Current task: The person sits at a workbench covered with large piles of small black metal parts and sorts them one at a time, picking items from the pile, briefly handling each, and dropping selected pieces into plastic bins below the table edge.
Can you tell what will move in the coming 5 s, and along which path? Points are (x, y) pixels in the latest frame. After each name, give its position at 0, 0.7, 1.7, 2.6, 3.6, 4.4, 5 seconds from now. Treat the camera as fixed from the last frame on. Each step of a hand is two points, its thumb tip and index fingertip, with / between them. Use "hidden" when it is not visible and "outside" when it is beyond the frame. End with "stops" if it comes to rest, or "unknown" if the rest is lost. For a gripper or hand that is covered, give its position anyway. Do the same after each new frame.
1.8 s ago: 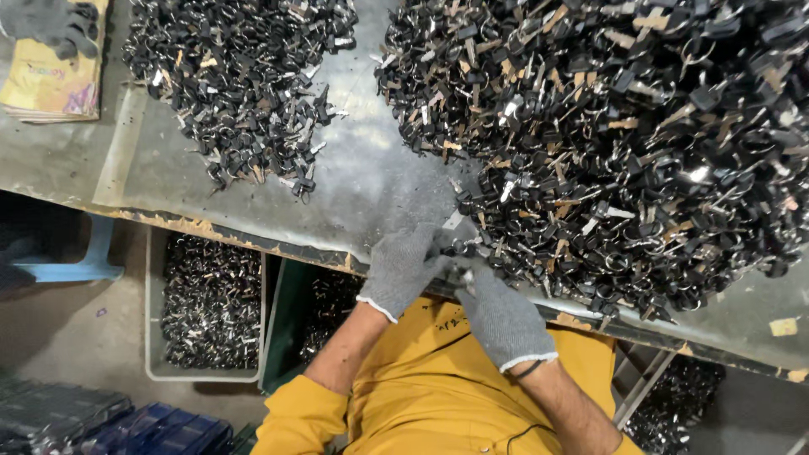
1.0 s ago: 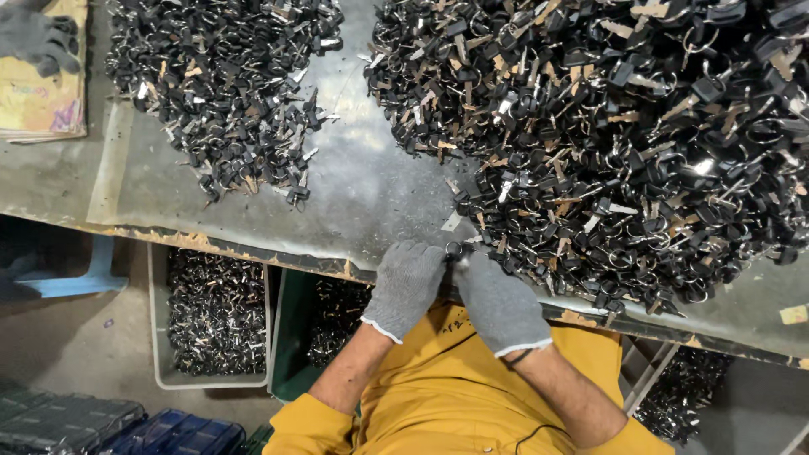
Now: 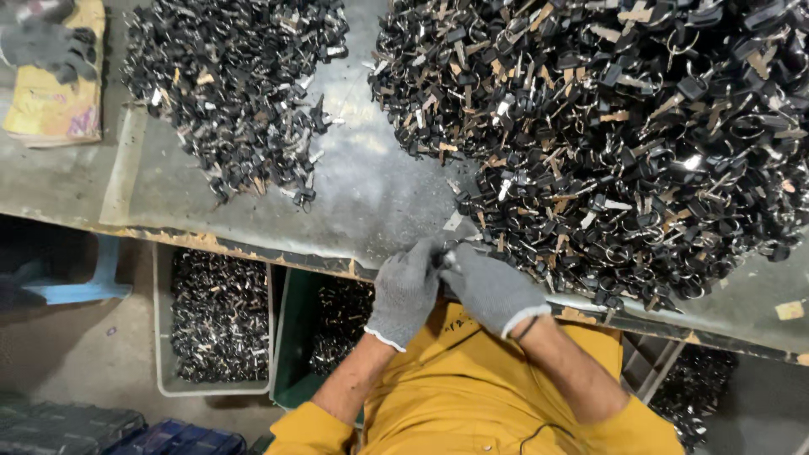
black-headed keys on a ring: (441, 257) (449, 257) (289, 213) stops
black-headed keys on a ring: hidden hidden (455, 217) (450, 250) (463, 253) (458, 249) (448, 247)
left hand: (431, 264)/(439, 243) (442, 277)/(430, 281) (444, 231)/(445, 202) (439, 266)/(438, 264) (449, 265)/(450, 250) (438, 264)/(440, 256) (436, 263)/(440, 257)
right hand: (446, 281)/(461, 275) (461, 282)/(472, 258) (454, 286)/(468, 270) (463, 272)/(475, 269) (473, 284)/(495, 277) (467, 281)/(479, 280) (459, 277)/(475, 269)

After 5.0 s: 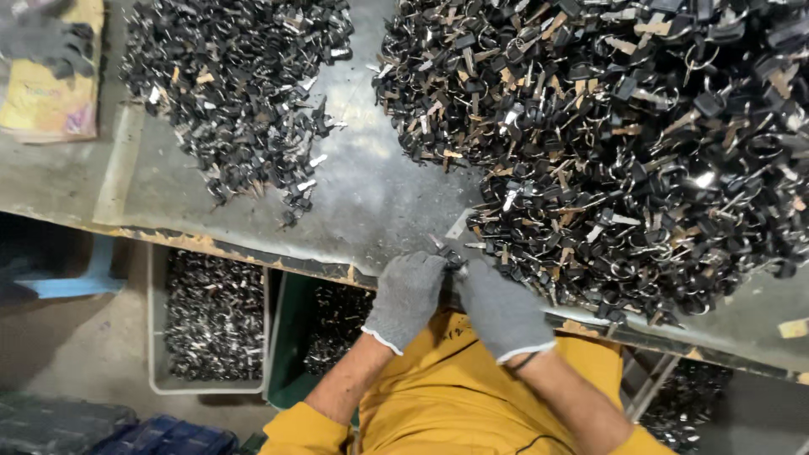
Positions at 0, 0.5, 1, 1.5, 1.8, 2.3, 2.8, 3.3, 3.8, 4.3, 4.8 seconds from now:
black-headed keys on a ring: (449, 254) (452, 248) (445, 259) (449, 259) (456, 262) (456, 262) (457, 264) (309, 205) stops
black-headed keys on a ring: hidden hidden hidden hidden hidden hidden hidden (464, 221) (466, 220) (447, 258) (454, 256)
left hand: (437, 271)/(441, 265) (436, 265)/(439, 258) (431, 262)/(439, 248) (434, 271)/(438, 262) (438, 281)/(432, 282) (441, 287)/(433, 288) (443, 281)/(433, 287) (474, 238)/(460, 218) (481, 230)/(470, 212) (439, 271)/(441, 250) (438, 272)/(438, 269)
right hand: (459, 285)/(476, 277) (460, 265)/(469, 257) (455, 277)/(469, 276) (457, 278)/(473, 267) (467, 285)/(474, 279) (469, 294)/(474, 285) (464, 285)/(480, 266) (456, 291)/(466, 279) (466, 304)/(474, 287) (466, 291)/(485, 273) (465, 274)/(477, 271)

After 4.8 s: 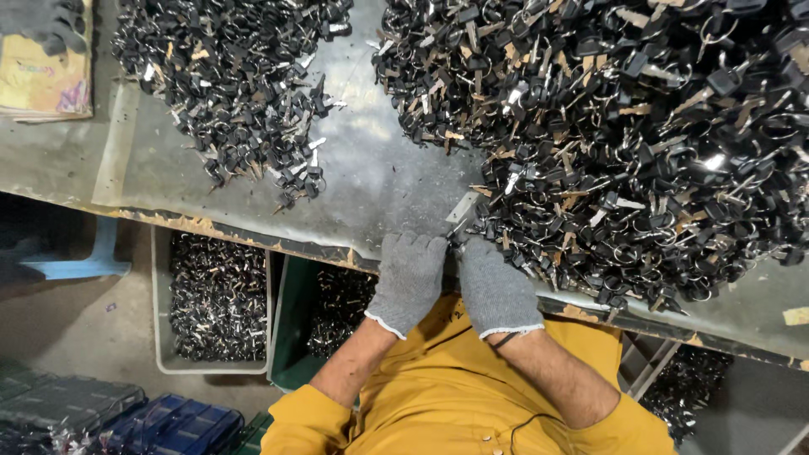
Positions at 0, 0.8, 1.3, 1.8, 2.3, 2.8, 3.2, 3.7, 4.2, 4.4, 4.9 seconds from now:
black-headed keys on a ring: (455, 240) (445, 239) (449, 239) (449, 239) (446, 231) (449, 248) (451, 251) (455, 242) (435, 235) (267, 213) (267, 213)
left hand: (438, 256)/(438, 253) (434, 262)/(434, 253) (439, 257)/(442, 250) (436, 256)/(435, 255) (431, 260)/(449, 242) (435, 267)/(430, 270) (434, 262)/(442, 255) (446, 257)/(437, 236) (421, 229)/(419, 237) (476, 239)/(463, 230) (412, 202)/(410, 197)
right hand: (466, 258)/(478, 255) (451, 271)/(467, 251) (469, 264)/(482, 250) (461, 265)/(471, 244) (460, 265)/(470, 227) (462, 269)/(473, 257) (458, 290)/(473, 264) (470, 277)/(483, 259) (461, 272)/(465, 237) (461, 285)/(471, 255) (456, 286)/(469, 272)

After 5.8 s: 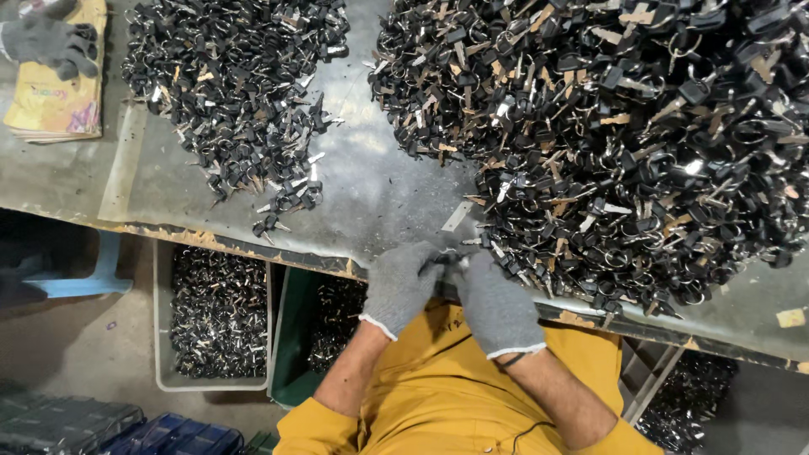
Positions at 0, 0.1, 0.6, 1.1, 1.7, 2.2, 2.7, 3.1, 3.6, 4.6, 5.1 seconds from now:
black-headed keys on a ring: (442, 258) (444, 251) (456, 252) (451, 249) (451, 245) (458, 258) (444, 253) (435, 221) (451, 245) (316, 203) (316, 203)
left hand: (442, 267)/(443, 250) (439, 265)/(435, 249) (435, 268)/(438, 261) (433, 262)/(440, 256) (433, 270)/(429, 238) (439, 282)/(432, 284) (428, 263)/(423, 259) (458, 239)/(448, 232) (433, 264)/(437, 259) (451, 256)/(439, 231) (446, 263)/(447, 260)
right hand: (461, 282)/(479, 269) (456, 285)/(469, 264) (465, 275)/(471, 274) (461, 271)/(471, 264) (453, 270)/(470, 236) (463, 283)/(476, 283) (465, 282)/(476, 274) (464, 296)/(473, 252) (453, 273)/(469, 266) (472, 288)/(488, 254) (464, 270)/(470, 262)

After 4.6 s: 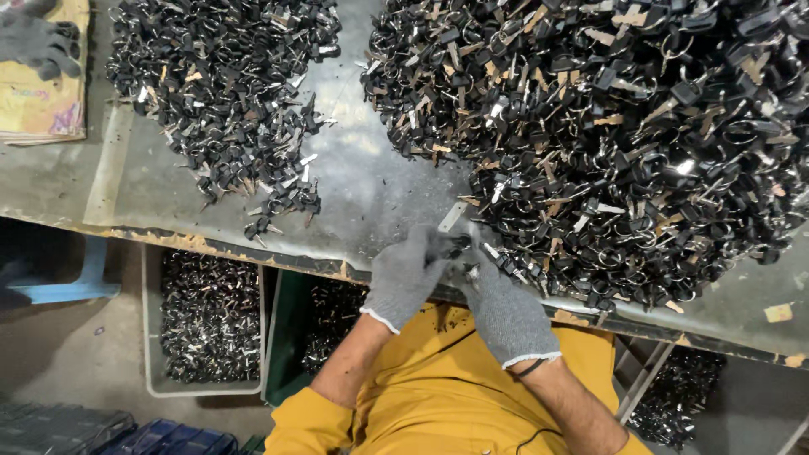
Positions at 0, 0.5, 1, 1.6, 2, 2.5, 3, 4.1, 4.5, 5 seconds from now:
black-headed keys on a ring: (449, 246) (453, 254) (446, 266) (439, 246) (440, 248) (443, 245) (450, 255) (442, 257) (444, 252) (450, 261)
left hand: (446, 256)/(434, 232) (441, 264)/(442, 260) (438, 263)/(438, 258) (438, 265)/(431, 256) (432, 267)/(430, 263) (434, 262)/(433, 256) (429, 273)/(440, 252) (433, 269)/(444, 253) (429, 282)/(438, 262) (432, 278)/(440, 262)
right hand: (467, 288)/(482, 254) (458, 271)/(465, 262) (460, 295)/(474, 277) (449, 283)/(466, 254) (457, 275)/(465, 275) (454, 281)/(471, 242) (454, 279)/(461, 271) (455, 280)/(461, 276) (448, 293)/(457, 290) (454, 277)/(461, 269)

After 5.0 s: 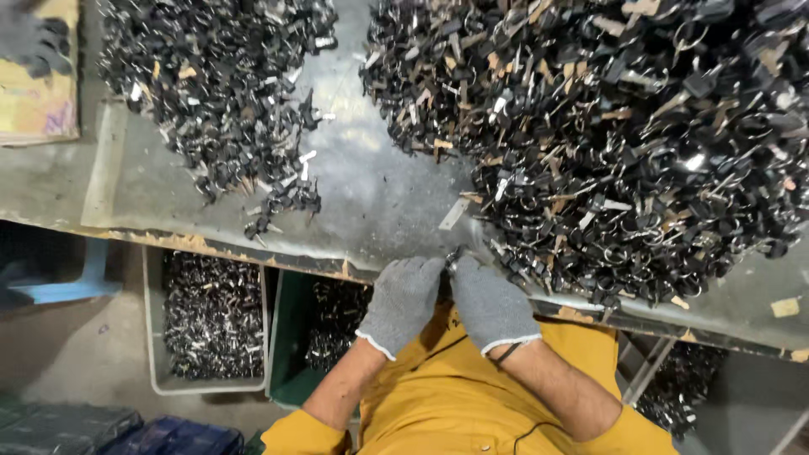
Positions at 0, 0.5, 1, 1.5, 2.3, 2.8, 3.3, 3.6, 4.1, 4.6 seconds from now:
black-headed keys on a ring: (453, 258) (266, 237) (266, 237) (266, 237) (266, 237) (266, 237) hidden hidden hidden hidden
black-headed keys on a ring: hidden hidden (463, 257) (456, 249) (454, 250) (455, 246) (460, 251) (459, 241) (457, 240) (459, 256)
left hand: (435, 275)/(442, 259) (496, 260)/(496, 248) (459, 265)/(458, 248) (439, 264)/(446, 255) (451, 266)/(439, 243) (444, 266)/(442, 262) (444, 263)/(448, 257) (440, 261)/(453, 245) (440, 271)/(457, 251) (444, 274)/(438, 274)
right hand: (456, 273)/(464, 265) (481, 311)/(495, 298) (478, 280)/(495, 256) (465, 269)/(477, 267) (467, 289)/(480, 237) (466, 281)/(483, 277) (470, 268)/(482, 260) (464, 272)/(477, 268) (466, 274)/(474, 272) (472, 282)/(477, 272)

